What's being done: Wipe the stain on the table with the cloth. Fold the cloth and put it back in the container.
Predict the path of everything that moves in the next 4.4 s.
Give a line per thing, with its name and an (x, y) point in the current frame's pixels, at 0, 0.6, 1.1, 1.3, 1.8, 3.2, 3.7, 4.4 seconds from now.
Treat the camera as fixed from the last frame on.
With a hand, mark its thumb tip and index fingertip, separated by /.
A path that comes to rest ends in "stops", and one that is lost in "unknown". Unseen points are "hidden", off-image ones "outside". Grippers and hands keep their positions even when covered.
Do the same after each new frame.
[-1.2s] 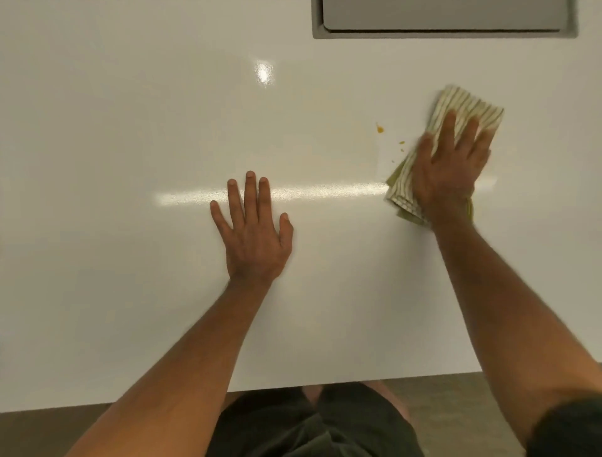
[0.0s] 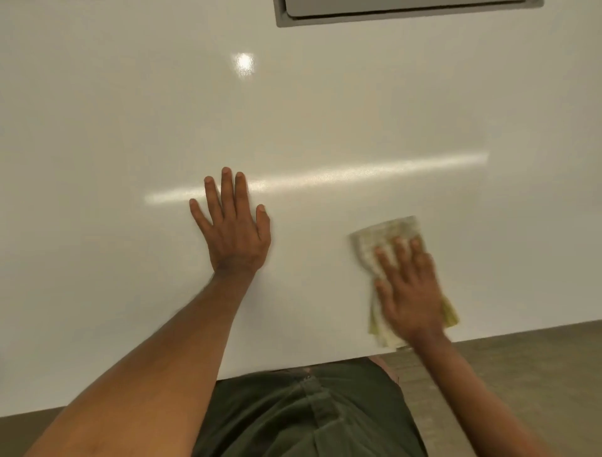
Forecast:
green and white striped cloth: (403, 281) (348, 267) (342, 95) (273, 139) (412, 268) (235, 308) (61, 364) outside
left hand: (252, 207)/(229, 176) (250, 208)/(229, 177) (254, 206)/(231, 177) (253, 204)/(229, 177) (255, 208)/(231, 182) (152, 366)/(201, 340) outside outside
right hand: (378, 277)/(381, 243) (324, 269)/(322, 233) (308, 83)/(318, 50) (249, 148)/(246, 114) (399, 263)/(401, 232) (233, 286)/(204, 284) outside outside

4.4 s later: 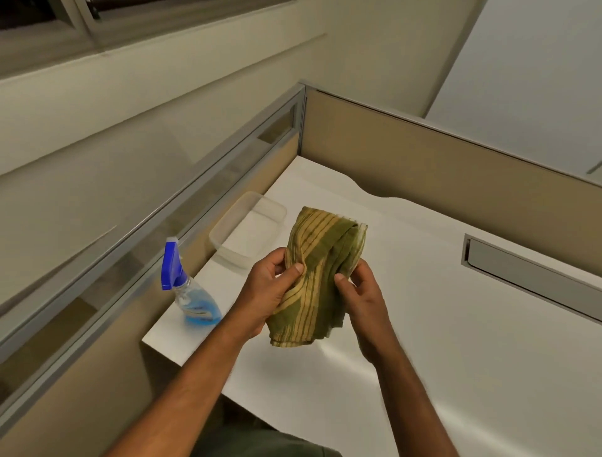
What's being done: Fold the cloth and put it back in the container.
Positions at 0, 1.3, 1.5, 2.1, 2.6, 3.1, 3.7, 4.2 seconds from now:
green and white striped cloth: (317, 276) (281, 227) (268, 209) (258, 215) (258, 216) (256, 223) stops
spray bottle with blue trigger: (190, 294) (190, 294) (190, 294) (190, 294) (190, 294) (190, 294) (190, 294) (227, 259)
left hand: (300, 263)/(305, 258) (261, 215)/(256, 206) (250, 197)/(242, 189) (249, 214)/(238, 203) (252, 215)/(240, 203) (267, 292)/(261, 272) (222, 362)/(210, 345) (227, 333)/(208, 313)
right hand: (338, 270)/(336, 253) (299, 225)/(302, 204) (286, 209)/(284, 192) (270, 210)/(271, 204) (268, 226)/(268, 208) (284, 259)/(284, 250) (194, 313)/(205, 280) (207, 260)/(218, 242)

